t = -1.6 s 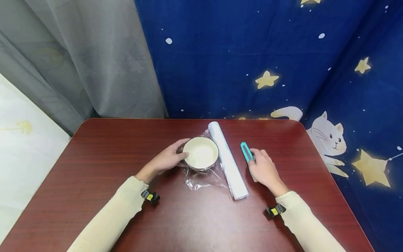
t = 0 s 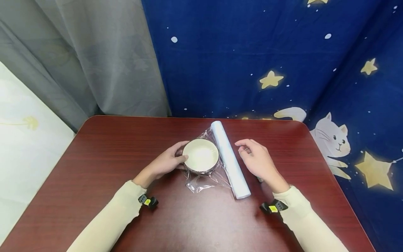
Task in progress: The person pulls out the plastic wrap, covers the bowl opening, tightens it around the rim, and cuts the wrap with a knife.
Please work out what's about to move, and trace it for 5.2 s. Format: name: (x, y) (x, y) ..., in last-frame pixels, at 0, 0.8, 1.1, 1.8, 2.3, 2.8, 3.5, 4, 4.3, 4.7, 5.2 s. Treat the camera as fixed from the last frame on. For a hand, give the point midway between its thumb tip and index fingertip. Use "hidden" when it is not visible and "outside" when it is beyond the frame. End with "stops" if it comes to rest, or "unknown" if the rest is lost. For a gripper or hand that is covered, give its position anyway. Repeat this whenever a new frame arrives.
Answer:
left hand: (186, 150) (180, 157) (179, 157) (194, 158) (189, 158) (188, 156) (188, 158) (188, 159) (186, 154) (184, 150) (189, 150)
right hand: (236, 147) (209, 144) (201, 143) (198, 144) (194, 142) (191, 145) (192, 147) (192, 148) (201, 140) (218, 158) (211, 168)

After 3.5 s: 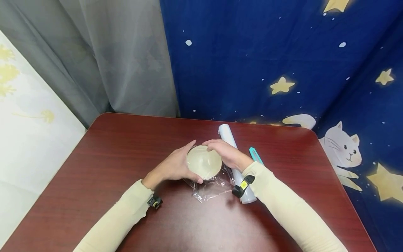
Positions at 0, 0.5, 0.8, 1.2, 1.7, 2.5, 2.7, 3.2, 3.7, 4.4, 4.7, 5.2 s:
left hand: (196, 159) (195, 160) (194, 155) (192, 151) (197, 152) (197, 152) (194, 151) (183, 158) (183, 158) (189, 143) (196, 143) (193, 146)
right hand: (200, 148) (200, 149) (210, 142) (227, 161) (219, 170) (213, 164) (220, 162) (219, 157) (218, 158) (219, 178) (217, 173) (214, 171)

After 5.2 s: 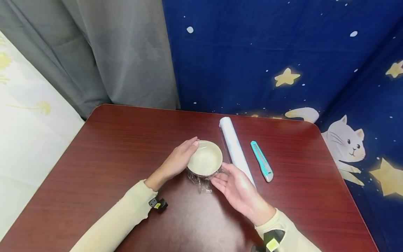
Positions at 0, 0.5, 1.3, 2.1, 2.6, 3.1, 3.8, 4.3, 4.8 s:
right hand: (215, 165) (219, 160) (226, 155) (216, 160) (224, 150) (214, 149) (215, 184) (211, 184) (224, 167)

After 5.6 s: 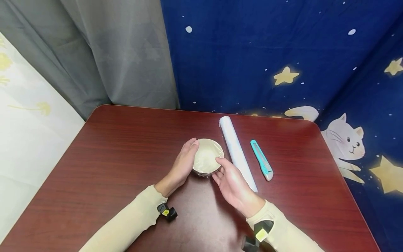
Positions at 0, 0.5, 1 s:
left hand: (193, 140) (184, 142) (196, 135)
right hand: (211, 158) (221, 160) (201, 190)

